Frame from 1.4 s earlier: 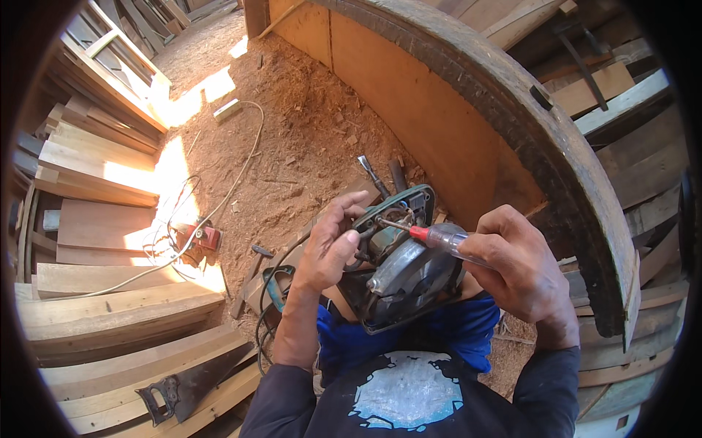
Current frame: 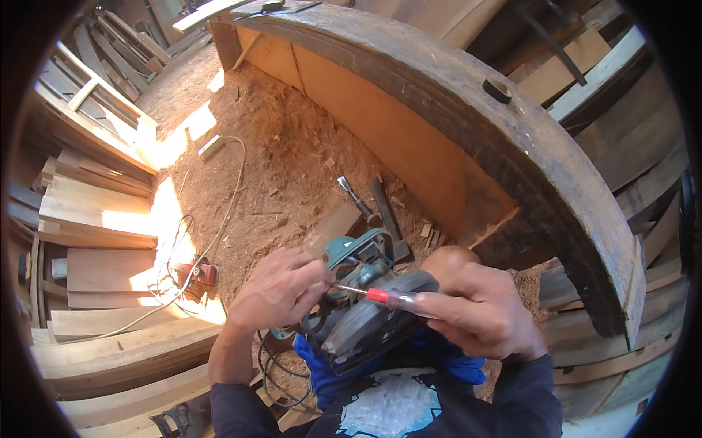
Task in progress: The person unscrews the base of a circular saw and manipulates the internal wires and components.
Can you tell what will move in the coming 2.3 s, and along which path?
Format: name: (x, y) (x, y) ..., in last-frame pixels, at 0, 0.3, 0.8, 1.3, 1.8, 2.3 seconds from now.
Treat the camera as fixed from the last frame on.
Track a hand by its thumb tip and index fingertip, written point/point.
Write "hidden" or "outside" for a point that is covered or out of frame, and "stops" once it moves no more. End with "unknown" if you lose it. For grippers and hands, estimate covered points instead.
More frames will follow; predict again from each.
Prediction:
teal circular saw: (362, 301) (372, 303) (372, 291) (364, 293) (304, 341) (274, 347)
screwdriver with red and purple handle: (395, 299) (455, 231) (435, 220) (413, 211) (369, 257) (345, 280)
left hand: (323, 288)/(323, 282) (314, 310)/(319, 304) (309, 290)/(314, 277) (300, 277)/(306, 270) (233, 335)/(230, 333) (212, 351)/(207, 348)
right hand: (433, 320)/(423, 291) (488, 261)/(474, 241) (461, 239)/(451, 226) (434, 238)/(422, 223) (370, 216)/(367, 213) (358, 264)/(365, 252)

